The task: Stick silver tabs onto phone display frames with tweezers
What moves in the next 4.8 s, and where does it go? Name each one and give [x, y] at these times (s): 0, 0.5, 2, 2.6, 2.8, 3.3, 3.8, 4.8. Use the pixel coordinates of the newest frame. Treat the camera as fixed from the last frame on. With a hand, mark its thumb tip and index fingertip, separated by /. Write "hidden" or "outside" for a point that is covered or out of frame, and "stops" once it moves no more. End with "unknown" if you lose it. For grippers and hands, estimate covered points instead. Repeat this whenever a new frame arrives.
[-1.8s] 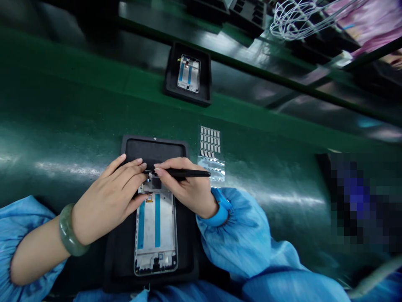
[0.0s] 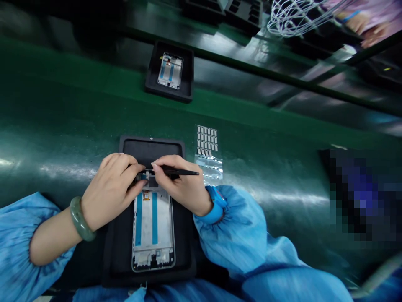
black tweezers: [173, 171] [170, 169] [177, 170] [175, 172] [175, 172] [174, 173] [172, 185] [169, 163]
right hand: [156, 167]/[153, 166] [156, 164]/[154, 163] [154, 170]/[154, 166] [151, 172]/[152, 167] [151, 172]/[152, 168] [151, 174]/[152, 169] [151, 183]/[147, 181] [149, 165]/[150, 162]

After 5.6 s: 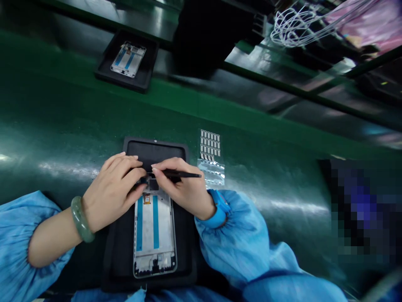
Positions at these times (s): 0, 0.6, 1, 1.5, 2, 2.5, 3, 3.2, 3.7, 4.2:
black tweezers: [175, 174] [182, 165] [180, 174] [177, 201] [183, 172] [183, 169] [177, 187] [178, 191] [179, 196] [177, 184]
left hand: [142, 183]/[146, 176] [143, 188]/[142, 183] [142, 191]/[141, 187] [142, 189]/[142, 187] [141, 190]/[149, 183] [137, 195]/[147, 179] [138, 193]/[147, 179] [140, 192]/[148, 179] [143, 192]/[152, 181] [142, 192]/[151, 182]
right hand: [156, 171]/[155, 169] [160, 165]/[163, 167] [158, 176]/[161, 172] [152, 193]/[154, 191] [163, 171]/[164, 166] [161, 169]/[162, 165] [155, 184]/[152, 182] [156, 187]/[153, 184] [158, 188]/[152, 186] [156, 183]/[150, 179]

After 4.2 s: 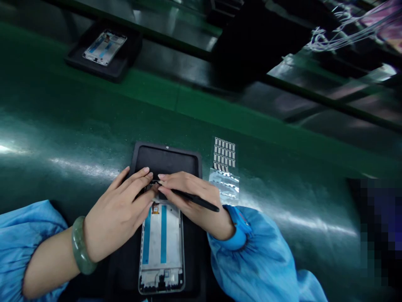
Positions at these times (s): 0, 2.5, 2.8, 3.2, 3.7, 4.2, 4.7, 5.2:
black tweezers: [188, 196] [188, 182] [189, 192] [189, 196] [190, 186] [189, 182] [188, 174] [190, 175]
left hand: [149, 200]/[159, 190] [140, 198]/[143, 185] [151, 184]/[151, 182] [151, 180]/[149, 182] [150, 180]/[147, 183] [151, 181]/[147, 183] [151, 189]/[150, 180] [148, 185]/[148, 180]
right hand: [165, 192]/[160, 188] [165, 181]/[163, 177] [164, 189]/[160, 187] [164, 190]/[157, 190] [164, 182]/[159, 182] [164, 179]/[162, 179] [165, 176]/[164, 170] [165, 175]/[165, 172]

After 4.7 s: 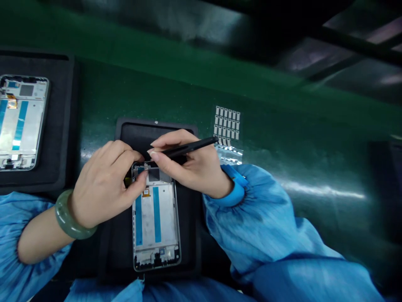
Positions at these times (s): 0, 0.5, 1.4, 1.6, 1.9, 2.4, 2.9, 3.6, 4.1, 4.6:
black tweezers: [182, 150] [185, 151] [185, 155] [182, 156] [186, 152] [179, 154] [179, 152] [192, 137] [198, 134] [190, 111]
black tray with phone display frame: [155, 204] [155, 204] [155, 204] [155, 204] [155, 204] [155, 204] [155, 204] [155, 204] [155, 204] [156, 189]
left hand: [143, 172]/[141, 162] [139, 167]/[140, 162] [139, 166]/[141, 162] [139, 166]/[141, 162] [139, 167]/[140, 162] [139, 168]/[140, 163] [139, 167]/[140, 162] [138, 169]/[141, 162] [135, 180]/[137, 163] [85, 153]/[69, 137]
right hand: [155, 155]/[153, 148] [156, 154]/[154, 150] [157, 154]/[154, 151] [154, 155]/[152, 154] [157, 155]/[154, 153] [153, 155]/[151, 152] [154, 153]/[152, 150] [160, 143]/[163, 139] [184, 123]/[173, 132] [191, 116]/[191, 112]

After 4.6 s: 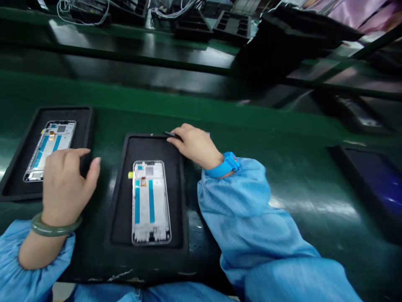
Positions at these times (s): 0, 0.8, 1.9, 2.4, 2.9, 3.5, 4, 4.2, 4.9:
black tweezers: [172, 135] [226, 104] [226, 152] [227, 151] [204, 156] [190, 149] [173, 158] [172, 160] [170, 160]
black tray with phone display frame: [150, 195] [176, 72] stops
black tray with phone display frame: [50, 152] [103, 179] [151, 213] stops
small silver tab: hidden hidden hidden [189, 153] [161, 159] [155, 158] [144, 166] stops
left hand: [98, 164]/[88, 154] [147, 215]/[145, 192] [199, 186]/[200, 169] [189, 160]/[186, 160] [158, 165]/[159, 170] [143, 176]/[144, 165] [133, 191]/[139, 179] stops
right hand: [172, 138]/[173, 136] [223, 99]/[211, 106] [213, 146]/[214, 148] [214, 142]/[212, 145] [177, 155]/[183, 152] [171, 147]/[174, 148] [154, 159]/[158, 159] [153, 160]/[156, 160] [152, 160]/[154, 160]

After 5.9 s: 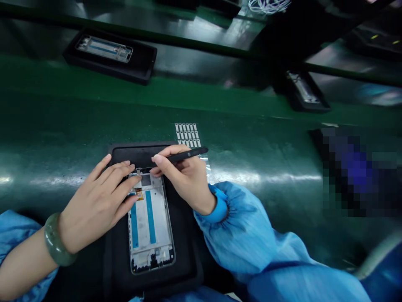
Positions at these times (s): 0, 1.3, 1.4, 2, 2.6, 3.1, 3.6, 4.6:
black tweezers: [178, 157] [167, 163] [167, 163] [146, 169] [163, 161] [161, 161] [161, 164] [162, 153]
right hand: [154, 158]/[158, 158] [149, 166]/[145, 163] [149, 165]/[145, 163] [140, 167]/[133, 164] [146, 163]/[144, 160] [144, 164]/[142, 161] [144, 166]/[140, 164] [145, 160]/[145, 154]

